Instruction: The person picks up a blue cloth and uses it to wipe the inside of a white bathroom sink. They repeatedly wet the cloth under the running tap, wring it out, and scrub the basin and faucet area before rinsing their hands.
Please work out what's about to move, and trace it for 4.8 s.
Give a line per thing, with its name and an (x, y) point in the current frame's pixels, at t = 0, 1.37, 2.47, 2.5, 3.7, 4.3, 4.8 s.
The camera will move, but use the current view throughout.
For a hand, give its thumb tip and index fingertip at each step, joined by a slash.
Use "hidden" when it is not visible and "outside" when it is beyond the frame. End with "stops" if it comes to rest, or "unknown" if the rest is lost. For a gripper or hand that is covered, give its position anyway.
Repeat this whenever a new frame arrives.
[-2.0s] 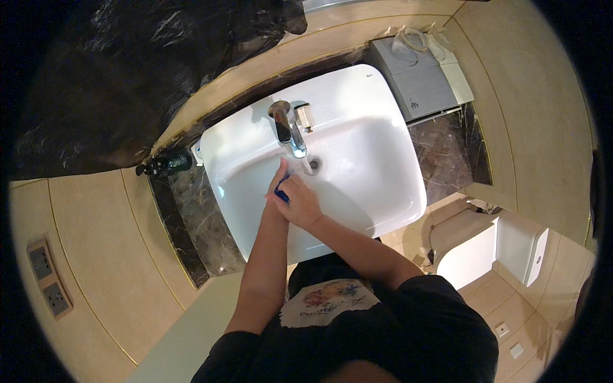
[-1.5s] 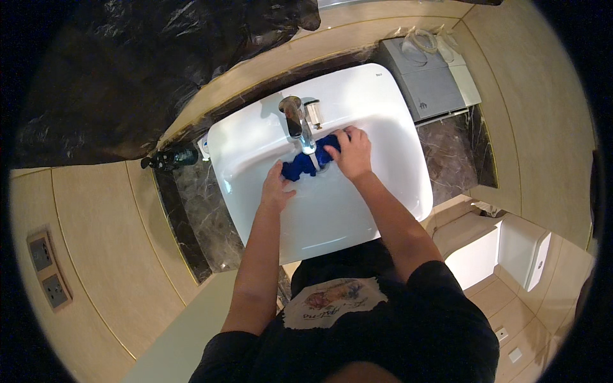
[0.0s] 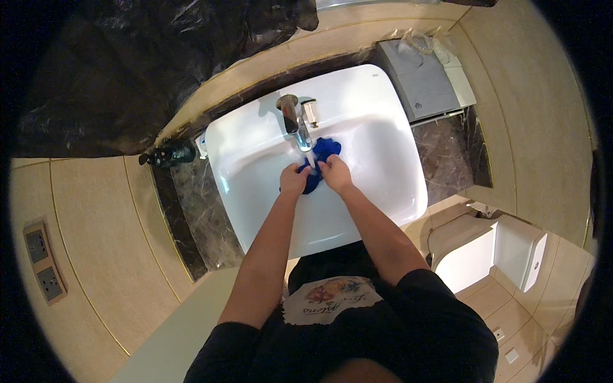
blue cloth: (316, 164) (299, 169) (295, 176) (294, 179) (316, 158) (318, 165) (311, 167)
left hand: (308, 169)/(301, 169) (289, 152)/(307, 162) (295, 151)/(306, 154) (298, 150)/(308, 154) (302, 171)/(302, 157) (304, 161)/(313, 166) (296, 165)/(305, 165)
right hand: (320, 162)/(328, 165) (289, 183)/(291, 182) (279, 185)/(286, 175) (281, 184)/(290, 175) (327, 159)/(322, 151) (329, 157)/(323, 169) (309, 163)/(317, 158)

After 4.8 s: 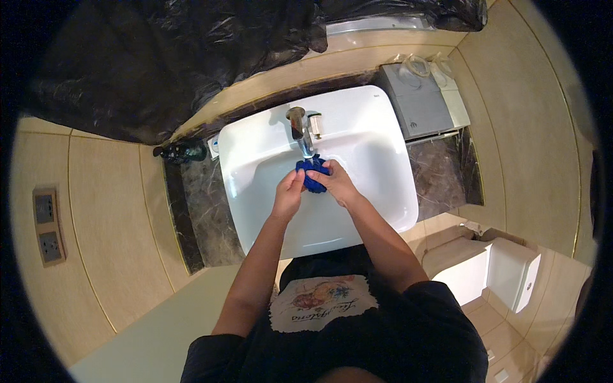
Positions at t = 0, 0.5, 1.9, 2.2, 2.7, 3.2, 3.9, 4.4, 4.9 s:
blue cloth: (313, 174) (307, 169) (305, 171) (301, 173) (301, 186) (301, 188) (315, 170) (309, 174) (295, 180)
left hand: (299, 171)/(308, 173) (260, 174)/(269, 178) (275, 189)/(273, 176) (282, 178)/(274, 167) (302, 167)/(312, 169) (305, 167)/(311, 169) (293, 186)/(294, 175) (281, 171)/(270, 161) (281, 163)/(299, 166)
right hand: (311, 171)/(320, 168) (354, 160)/(353, 160) (347, 171)/(347, 155) (319, 166)/(332, 152) (289, 199)/(296, 192) (307, 173)/(311, 177) (337, 168)/(337, 163) (341, 154)/(351, 147) (288, 191)/(289, 179)

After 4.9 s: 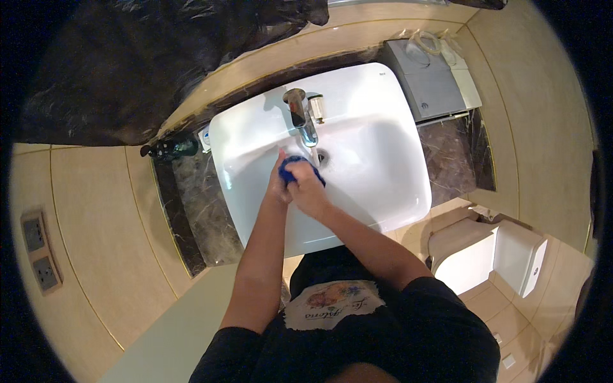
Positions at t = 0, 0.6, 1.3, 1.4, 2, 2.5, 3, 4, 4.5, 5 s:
blue cloth: (297, 169) (301, 163) (289, 165) (297, 170) (306, 167) (308, 164) (300, 172) (317, 164) (300, 168) (312, 161)
left hand: (280, 151)/(301, 153) (295, 152)/(306, 151) (274, 153)/(296, 157) (282, 151)/(301, 155) (296, 156)/(307, 156) (284, 155)/(291, 162) (297, 143)/(312, 152) (278, 162)/(293, 162) (283, 149)/(299, 153) (286, 153)/(288, 159)
right hand: (290, 182)/(290, 169) (294, 168)/(300, 172) (298, 175)/(293, 166) (293, 191)/(288, 182) (296, 171)/(305, 174) (324, 162)/(330, 142) (288, 185)/(296, 180) (323, 174)/(327, 159) (281, 180)/(288, 180) (337, 141)/(347, 131)

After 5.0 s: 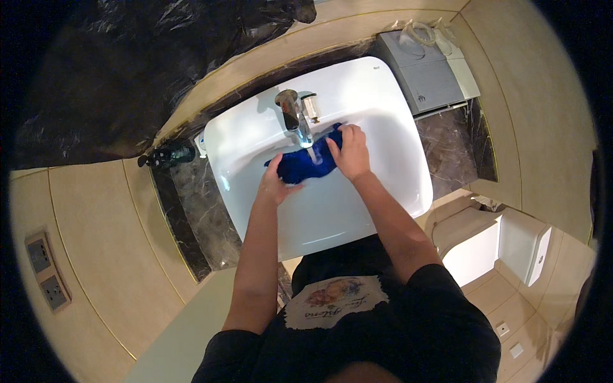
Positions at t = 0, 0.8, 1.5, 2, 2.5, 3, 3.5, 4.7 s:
blue cloth: (308, 161) (299, 164) (290, 162) (304, 159) (303, 159) (302, 173) (319, 160) hidden
left hand: (281, 155)/(284, 160) (293, 148)/(307, 155) (278, 154)/(296, 158) (300, 147)/(312, 152) (281, 154)/(295, 159) (301, 146)/(314, 151) (295, 143)/(310, 148) (297, 151)/(311, 156)
right hand: (332, 139)/(342, 129) (286, 180)/(296, 179) (291, 147)/(295, 146) (297, 168)/(306, 172) (315, 152)/(324, 138) (291, 184)/(299, 180) (338, 135)/(333, 153) (300, 168)/(308, 168)

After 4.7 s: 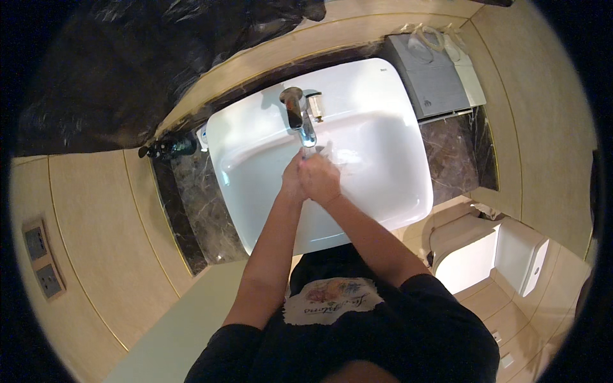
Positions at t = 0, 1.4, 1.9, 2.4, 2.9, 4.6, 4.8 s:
blue cloth: hidden (309, 161) (304, 157) (308, 161) (302, 175) (304, 181) (301, 188)
left hand: (299, 149)/(313, 154) (284, 155)/(299, 161) (300, 148)/(312, 150) (292, 148)/(304, 156) (289, 153)/(307, 152) (288, 149)/(308, 145) (283, 158)/(304, 154)
right hand: (301, 166)/(309, 167) (325, 146)/(338, 136) (297, 168)/(305, 171) (313, 150)/(321, 140) (291, 173)/(301, 171) (292, 151)/(299, 120) (298, 160)/(307, 131)

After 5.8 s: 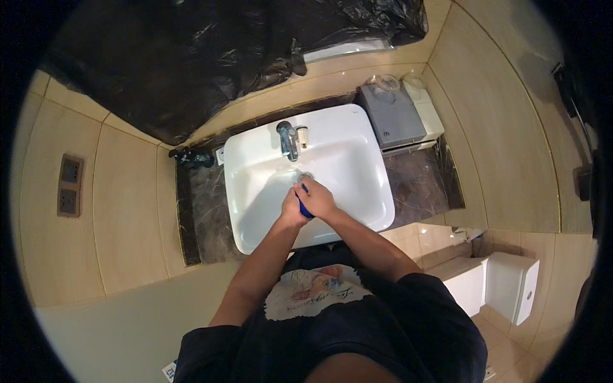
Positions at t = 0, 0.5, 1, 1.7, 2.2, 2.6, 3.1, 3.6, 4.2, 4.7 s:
blue cloth: (305, 204) (264, 181) (245, 167) stops
clear drinking glass: (385, 88) (385, 88) (385, 88) (385, 88) (386, 86) (332, 161) (299, 177) (302, 177) stops
left hand: (299, 183)/(309, 182) (262, 175)/(254, 167) (240, 154)/(239, 140) (261, 181)/(253, 170) (281, 175)/(284, 174) (291, 144)/(293, 151) (281, 168)/(283, 171) (299, 169)/(299, 172) (302, 175)/(294, 168) (303, 166)/(311, 169)
right hand: (296, 187)/(305, 188) (305, 199)/(309, 190) (327, 204)/(327, 203) (372, 123)/(380, 117) (380, 92)/(399, 76) (338, 154)/(344, 151) (310, 168)/(308, 170) (308, 169)/(312, 171) (302, 170)/(300, 175) (308, 171)/(311, 167)

